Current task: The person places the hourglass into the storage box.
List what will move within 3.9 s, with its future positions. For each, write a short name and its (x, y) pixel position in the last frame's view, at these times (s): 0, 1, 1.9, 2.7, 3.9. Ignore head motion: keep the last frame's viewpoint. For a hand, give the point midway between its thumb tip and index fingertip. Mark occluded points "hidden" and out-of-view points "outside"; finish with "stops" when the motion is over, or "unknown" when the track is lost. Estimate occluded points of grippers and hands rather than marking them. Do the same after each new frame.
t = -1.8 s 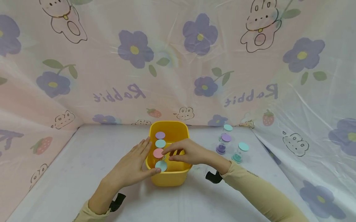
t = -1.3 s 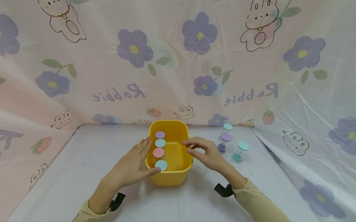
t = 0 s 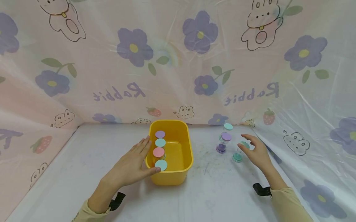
teal hourglass: (241, 152) (241, 152) (233, 148) (222, 139) (199, 126)
right hand: (243, 140) (244, 143) (237, 140) (227, 131) (203, 118)

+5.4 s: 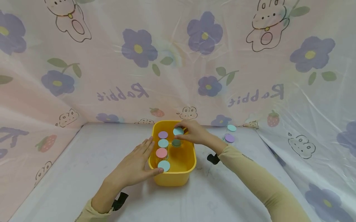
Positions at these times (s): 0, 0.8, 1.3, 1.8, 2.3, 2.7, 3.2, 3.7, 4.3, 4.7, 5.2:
right hand: (176, 134) (174, 136) (174, 137) (175, 135) (177, 133) (184, 129) (202, 124) (221, 128) (230, 134) (230, 138) (230, 139)

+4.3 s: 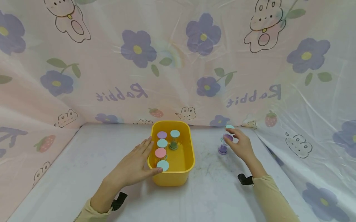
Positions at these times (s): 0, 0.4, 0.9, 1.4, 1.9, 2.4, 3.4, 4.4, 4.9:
purple hourglass: (225, 144) (225, 144) (226, 144) (226, 145) (224, 144) (221, 139) (206, 131) (182, 138) (177, 143)
right hand: (228, 134) (228, 138) (228, 139) (229, 139) (228, 138) (224, 133) (208, 125) (182, 133) (176, 141)

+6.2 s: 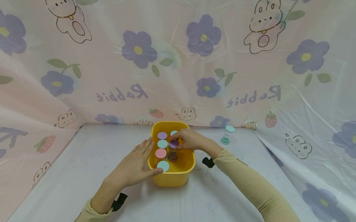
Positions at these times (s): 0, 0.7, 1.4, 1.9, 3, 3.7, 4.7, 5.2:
teal hourglass: (228, 134) (228, 134) (228, 134) (228, 134) (227, 134) (223, 131) (210, 124) (201, 129)
right hand: (173, 147) (182, 138) (220, 124) (230, 125) (231, 128) (227, 125) (214, 117) (203, 122)

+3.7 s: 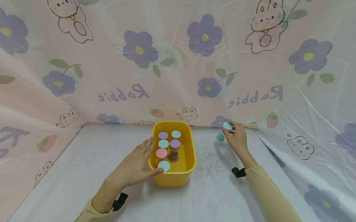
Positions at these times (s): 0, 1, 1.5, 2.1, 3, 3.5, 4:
teal hourglass: (224, 131) (211, 125) (202, 129) (185, 144) (177, 156) (174, 158) (173, 160)
right hand: (228, 125) (215, 117) (204, 122) (186, 138) (176, 153) (174, 156) (173, 159)

